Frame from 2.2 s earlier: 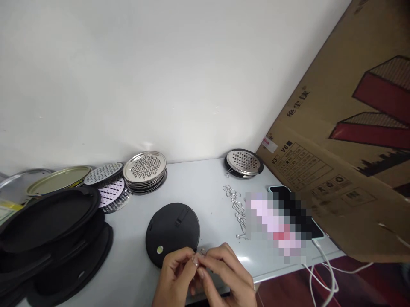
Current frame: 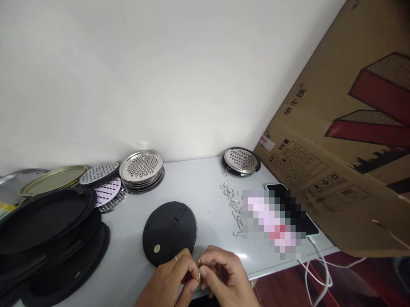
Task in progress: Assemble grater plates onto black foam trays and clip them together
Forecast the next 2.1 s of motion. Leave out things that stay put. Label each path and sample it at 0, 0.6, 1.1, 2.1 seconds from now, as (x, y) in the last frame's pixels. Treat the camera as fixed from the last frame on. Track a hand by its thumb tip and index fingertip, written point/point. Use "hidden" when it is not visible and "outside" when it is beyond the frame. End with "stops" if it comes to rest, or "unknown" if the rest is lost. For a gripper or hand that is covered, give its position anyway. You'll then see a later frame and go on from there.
small metal clip with ring: (199, 271) (200, 265) stops
left hand: (196, 276)/(196, 286) (193, 272)/(198, 281) (196, 274)/(198, 283) (190, 266)/(198, 276)
right hand: (201, 265)/(197, 270) (200, 261)/(194, 272) (200, 261)/(193, 268) (208, 270)/(199, 276)

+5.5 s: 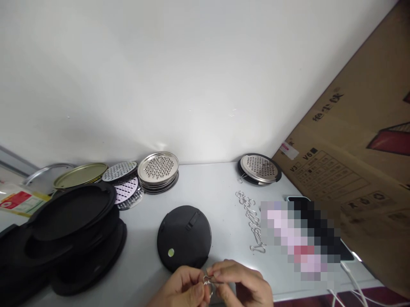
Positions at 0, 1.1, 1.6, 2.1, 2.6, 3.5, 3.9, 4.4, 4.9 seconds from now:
small metal clip with ring: (208, 284) (219, 267) (212, 272) (207, 263) (200, 209) stops
right hand: (217, 279)/(213, 281) (221, 260)/(218, 260) (216, 266)/(210, 262) (212, 263)/(205, 262) (205, 211)/(199, 220) (205, 216)/(193, 216) (205, 216)/(192, 216) (205, 214)/(195, 217) (205, 215)/(196, 219)

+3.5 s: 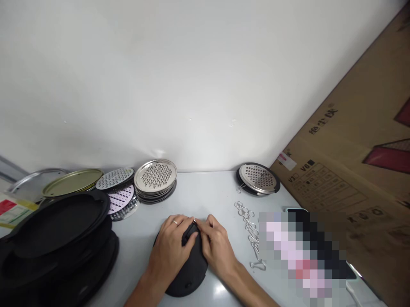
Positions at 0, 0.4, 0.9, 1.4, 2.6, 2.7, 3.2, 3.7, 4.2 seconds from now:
small metal clip with ring: (195, 221) (195, 219) (196, 221) (196, 221) (202, 224) (202, 220) (198, 228) (224, 252) hidden
black round tray with grater plate: (181, 257) (181, 257) (181, 257) (181, 257) (181, 257) (181, 257) (178, 261) (190, 259) (274, 171)
left hand: (190, 230)/(196, 220) (191, 230)/(196, 220) (192, 229)/(196, 219) (193, 228)/(194, 228) (194, 230)/(199, 224) (194, 229)/(200, 221) (163, 252)/(155, 234) (171, 248)/(164, 224) (176, 252)/(178, 235)
right hand: (203, 228)/(190, 229) (203, 229)/(190, 229) (204, 227)/(193, 230) (203, 228)/(193, 232) (208, 221)/(200, 222) (207, 221)/(201, 218) (190, 251)/(194, 225) (197, 259)/(203, 249) (278, 178)/(270, 170)

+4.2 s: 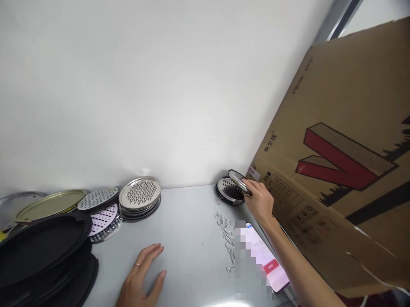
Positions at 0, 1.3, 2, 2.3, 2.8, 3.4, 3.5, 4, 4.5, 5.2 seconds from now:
rimmed silver perforated lid: (140, 193) (141, 191) (182, 245) (176, 254) (175, 254) (175, 254) (176, 253) (192, 208) stops
flat gray grater disc: (99, 198) (99, 198) (99, 198) (99, 198) (99, 198) (105, 194) (104, 194) (100, 193) (105, 196) (185, 256)
left hand: (159, 267)/(161, 248) (141, 207)/(144, 207) (162, 267)/(176, 273) (163, 281)/(171, 289) (100, 203)/(100, 201) (98, 203)/(98, 204) (97, 202)/(97, 204) (94, 199)/(93, 202) (101, 199)/(97, 199) (67, 199)/(66, 199)
right hand: (246, 189)/(240, 182) (197, 271)/(193, 252) (202, 265)/(208, 239) (199, 277)/(193, 260) (198, 271)/(192, 270) (191, 285)/(191, 271) (190, 279)/(191, 269) (195, 248)/(193, 231) (202, 237)/(195, 234) (193, 272)/(193, 267)

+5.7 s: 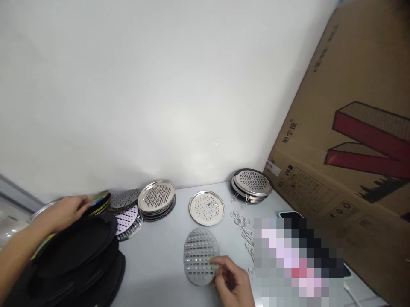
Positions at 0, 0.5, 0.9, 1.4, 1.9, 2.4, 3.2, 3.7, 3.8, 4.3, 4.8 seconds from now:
flat gray grater disc: (201, 256) (212, 248) (242, 254) (202, 279) (192, 275) (193, 272) (193, 269) (193, 268) (194, 269) (193, 269) (191, 265)
gold round tin base: (86, 205) (115, 206) (196, 274) (195, 273) (195, 273) (195, 273) (195, 273) (195, 273) (195, 273) (195, 273) (193, 266)
left hand: (94, 194)/(81, 203) (88, 221)/(93, 214) (191, 302)/outside (170, 298)/(174, 273) (170, 299)/(177, 280) (172, 298)/(179, 283) (172, 296)/(180, 284) (175, 300)/(182, 283) (172, 299)/(180, 282) (174, 294)/(179, 281) (180, 294)/(179, 265)
right hand: (212, 270)/(209, 265) (231, 263)/(227, 258) (265, 269)/(265, 263) (224, 280)/(221, 281) (214, 283)/(208, 278) (210, 297)/(204, 271) (206, 297)/(202, 268) (206, 300)/(204, 266) (205, 298)/(205, 266) (205, 298)/(205, 268) outside/(204, 272)

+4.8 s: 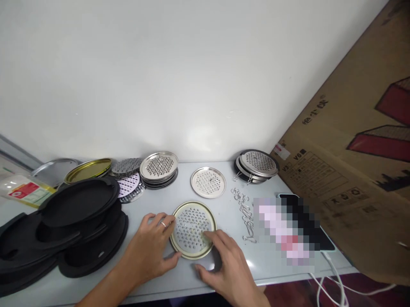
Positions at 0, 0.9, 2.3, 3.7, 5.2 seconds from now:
rimmed silver perforated lid: (208, 182) (208, 182) (208, 182) (198, 217) (191, 224)
gold round tin base: (192, 229) (197, 229) (199, 228) (193, 242) (193, 242)
left hand: (178, 250)/(179, 228) (192, 245)/(197, 211) (198, 246)/(197, 212) (174, 204)/(174, 213) (177, 221)/(176, 209)
right hand: (204, 263)/(202, 235) (206, 258)/(203, 238) (204, 259)/(204, 239) (227, 237)/(231, 217) (205, 230)/(205, 210)

